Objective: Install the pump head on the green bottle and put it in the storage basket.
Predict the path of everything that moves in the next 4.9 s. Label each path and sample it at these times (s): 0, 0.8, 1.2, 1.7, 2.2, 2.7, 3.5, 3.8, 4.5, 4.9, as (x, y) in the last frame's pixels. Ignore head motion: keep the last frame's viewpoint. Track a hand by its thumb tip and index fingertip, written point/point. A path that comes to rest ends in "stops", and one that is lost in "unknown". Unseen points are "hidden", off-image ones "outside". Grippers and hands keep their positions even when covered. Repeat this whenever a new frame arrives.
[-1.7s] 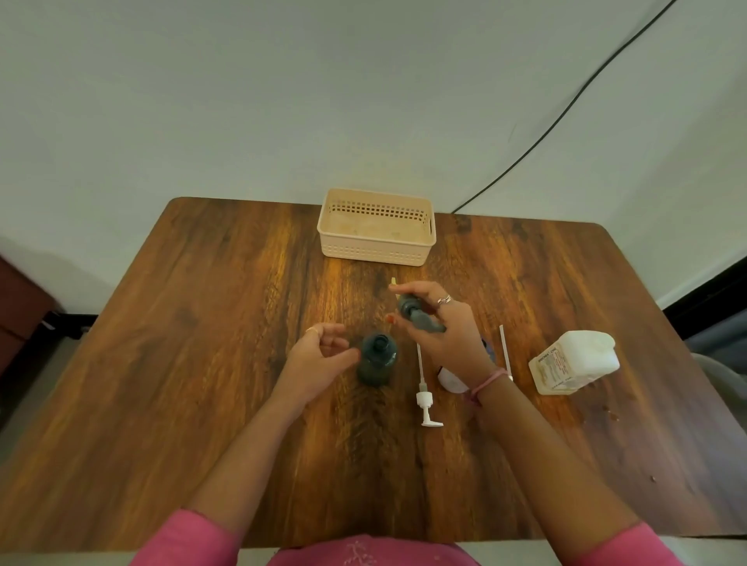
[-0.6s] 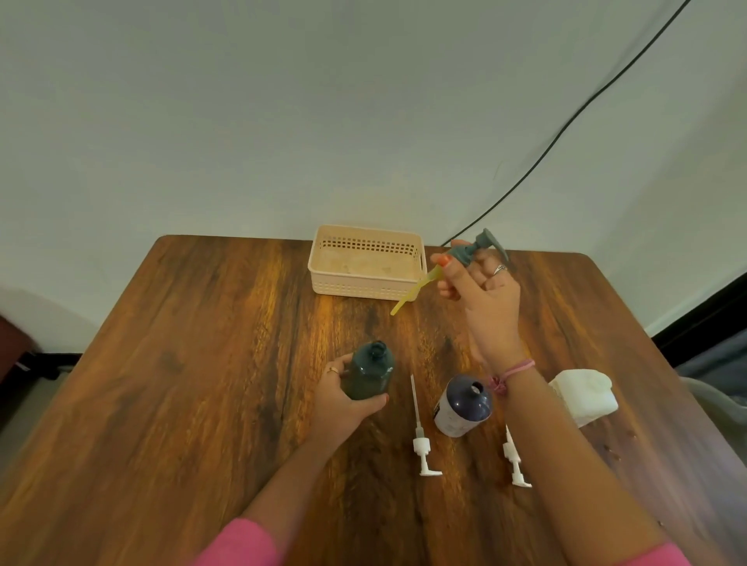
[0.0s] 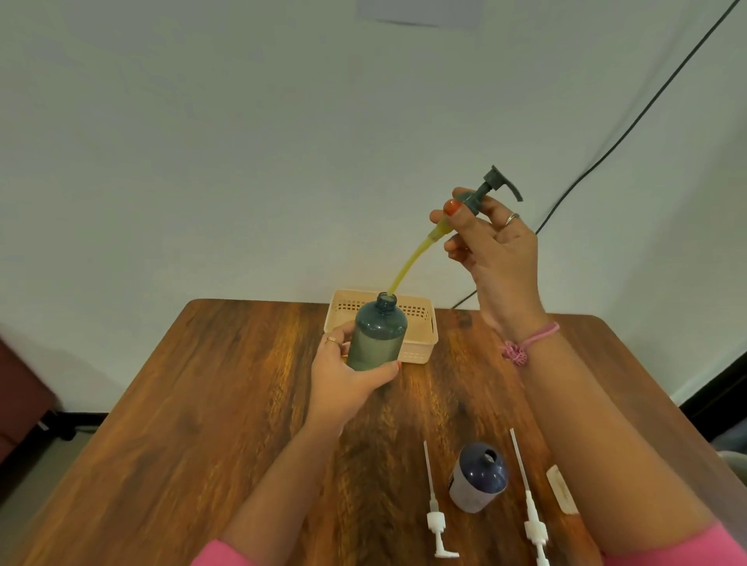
green bottle: (378, 334) (403, 260) (409, 252) (411, 249) (413, 252) (416, 255) (411, 258) (411, 260) (413, 264) (414, 268)
green pump head with yellow tube: (470, 202) (439, 164) (432, 169) (430, 171) (433, 171) (437, 176) (434, 183) (432, 186) (437, 193) (437, 197)
left hand: (400, 365)/(359, 321) (431, 286)/(383, 241) (440, 272)/(386, 228) (443, 271)/(387, 225) (444, 273)/(389, 228) (447, 277)/(392, 233) (442, 281)/(387, 237) (443, 282)/(389, 240) (445, 288)/(392, 246) (444, 292)/(392, 250)
right hand: (452, 208)/(452, 196) (421, 175)/(421, 158) (417, 189)/(416, 175) (443, 184)/(434, 167) (434, 193)/(421, 170) (427, 198)/(427, 182) (420, 205)/(416, 186) (417, 209)/(409, 193) (416, 213)/(410, 198) (412, 214)/(404, 201)

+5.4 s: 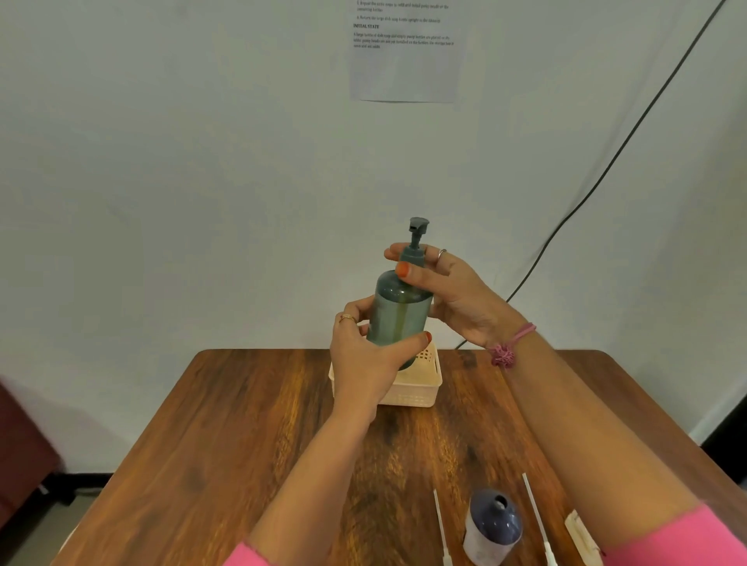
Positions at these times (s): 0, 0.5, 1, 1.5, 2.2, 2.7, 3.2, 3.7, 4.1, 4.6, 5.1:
green bottle: (399, 313) (393, 313) (395, 320) (395, 321) (394, 326) (391, 329) (384, 332) (391, 333) (388, 332) (375, 323) (363, 323)
green pump head with yellow tube: (413, 253) (405, 255) (408, 260) (406, 263) (407, 269) (403, 274) (394, 279) (397, 274) (395, 277) (384, 281) (367, 297)
left hand: (430, 333)/(381, 298) (424, 334)/(376, 299) (424, 338)/(376, 304) (424, 341)/(375, 305) (424, 347)/(377, 312) (422, 346)/(371, 314) (421, 351)/(366, 315) (407, 364)/(389, 322) (406, 359)/(381, 319) (390, 344)/(365, 309) (374, 335)/(353, 310)
right hand: (395, 271)/(389, 252) (401, 278)/(390, 260) (392, 276)/(384, 264) (395, 282)/(384, 264) (390, 283)/(385, 270) (388, 289)/(388, 281) (374, 290)/(383, 282) (382, 286)/(383, 277) (377, 292)/(385, 273) (383, 325)/(390, 302) (367, 327)/(374, 311)

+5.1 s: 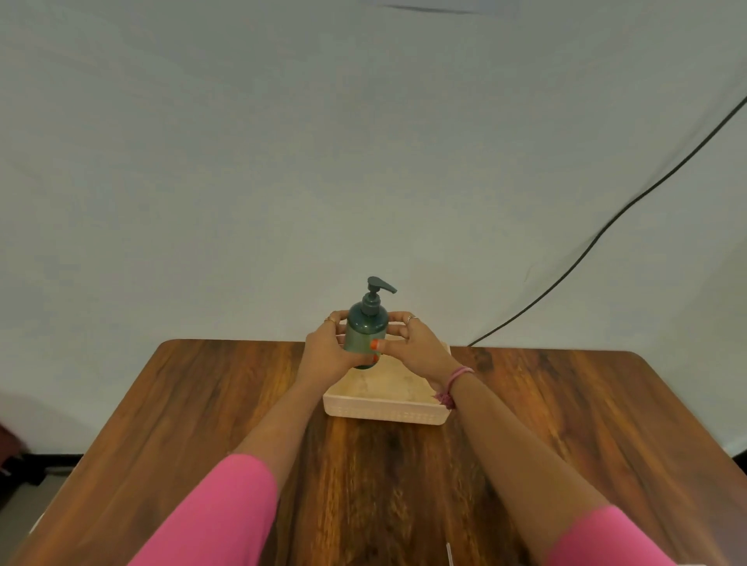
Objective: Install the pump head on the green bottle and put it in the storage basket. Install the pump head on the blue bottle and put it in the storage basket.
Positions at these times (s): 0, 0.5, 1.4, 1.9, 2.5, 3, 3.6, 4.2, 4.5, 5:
green bottle: (365, 333) (355, 363) stops
green pump head with yellow tube: (371, 299) (357, 337) (357, 346) stops
blue bottle with flower pattern: outside outside outside outside outside outside outside outside outside (521, 556)
small white pump head: (449, 554) (449, 554) (449, 554) (449, 554) (449, 554) outside outside (594, 468) (598, 469) (610, 386)
left hand: (380, 355)/(353, 315) (363, 364)/(347, 352) (356, 370)/(335, 345) (421, 470)/(405, 435) outside outside outside outside outside outside/(514, 548)
right hand: (371, 343)/(381, 318) (364, 367)/(363, 350) (377, 367)/(383, 349) (486, 433)/(482, 405) outside outside outside (665, 549)/(627, 505) (664, 541)/(632, 508) (713, 448)/(669, 418)

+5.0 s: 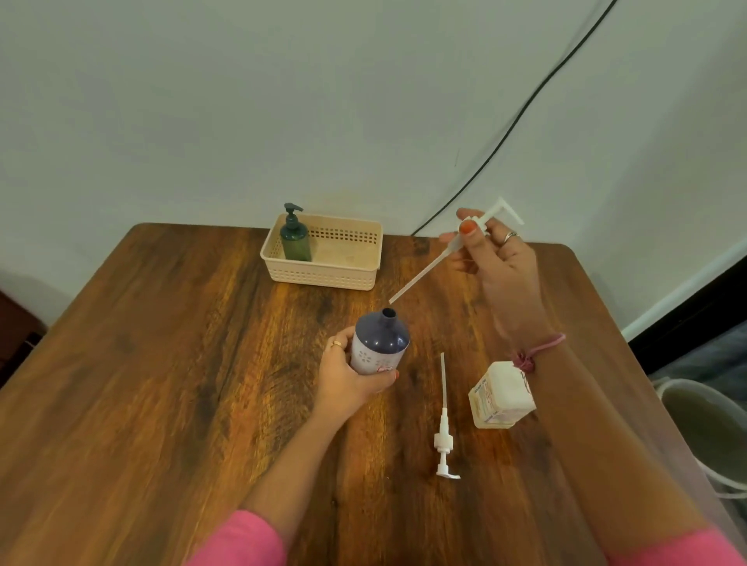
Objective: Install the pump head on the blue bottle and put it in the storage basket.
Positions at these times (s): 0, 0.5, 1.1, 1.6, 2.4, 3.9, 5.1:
blue bottle with flower pattern: (379, 343) (345, 279) (348, 234) (346, 222) (343, 220) (332, 228) (341, 241)
small white pump head: (472, 229) (427, 120) (373, 121) (364, 138) (358, 132) (342, 150) (344, 169)
left hand: (399, 375)/(365, 328) (362, 312)/(329, 263) (371, 260)/(326, 216) (368, 249)/(324, 199) (365, 245)/(319, 190) (359, 253)/(312, 201) (360, 273)/(333, 224)
right hand: (468, 223)/(456, 213) (417, 107)/(405, 101) (354, 116)/(339, 102) (360, 137)/(346, 106) (338, 147)/(349, 124) (322, 166)/(314, 146) (333, 177)/(331, 166)

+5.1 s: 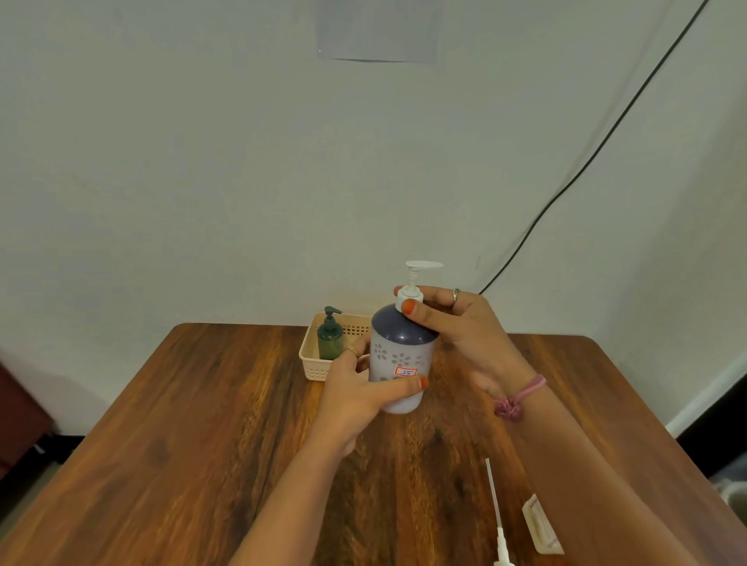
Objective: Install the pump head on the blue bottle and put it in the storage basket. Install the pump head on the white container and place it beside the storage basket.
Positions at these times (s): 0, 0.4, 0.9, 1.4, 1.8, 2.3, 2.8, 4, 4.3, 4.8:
blue bottle with flower pattern: (402, 354) (397, 347) (391, 319) (384, 318) (382, 340) stops
small white pump head: (410, 294) (404, 296) (398, 283) (389, 299) (385, 323) stops
long white pump head: (503, 551) (503, 551) (503, 551) (503, 551) (503, 551) (503, 551) (503, 551) outside outside (726, 467)
white square container: (540, 525) (540, 525) (540, 525) (540, 525) (540, 525) (540, 525) (540, 525) (540, 525) (540, 525) (596, 523)
left hand: (425, 386)/(392, 337) (414, 382)/(384, 332) (403, 337)/(375, 303) (384, 330)/(371, 311) (374, 350)/(369, 334) (372, 352)/(365, 339) (389, 358)/(379, 343) (473, 533)/(467, 506) (478, 518)/(472, 493) (583, 547)/(526, 469)
right hand: (405, 304)/(399, 292) (417, 334)/(410, 307) (402, 328)/(405, 308) (389, 330)/(396, 313) (392, 344)/(398, 340) (392, 344)/(396, 342) (413, 355)/(420, 336) outside (547, 553)/(530, 537) (645, 444)/(634, 419)

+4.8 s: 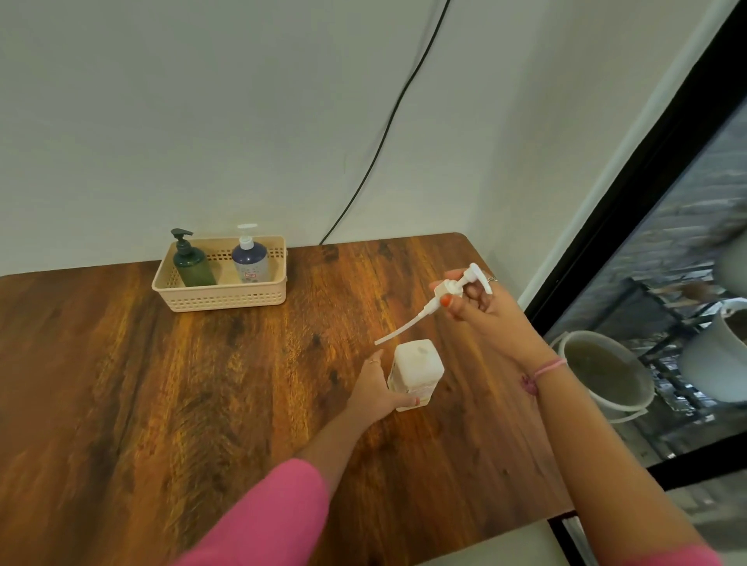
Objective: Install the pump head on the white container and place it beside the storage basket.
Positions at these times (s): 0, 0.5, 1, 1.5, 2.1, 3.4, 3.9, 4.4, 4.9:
long white pump head: (449, 289) (461, 248) (393, 168) (281, 121) (222, 142) (222, 136) (219, 139) stops
white square container: (414, 373) (405, 368) (316, 321) (237, 281) (207, 240) (200, 229) (196, 230) stops
left hand: (420, 396)/(382, 349) (418, 380)/(387, 344) (333, 335)/(302, 290) (258, 292)/(226, 244) (221, 235)/(204, 198) (219, 227)/(195, 188) (215, 227)/(188, 186) stops
right hand: (444, 299)/(442, 282) (460, 247)/(453, 234) (387, 156)/(380, 145) (251, 107)/(239, 89) (178, 125)/(163, 103) (169, 144)/(190, 123) (172, 151)/(178, 117) (173, 148)/(172, 118) (144, 145)/(178, 116)

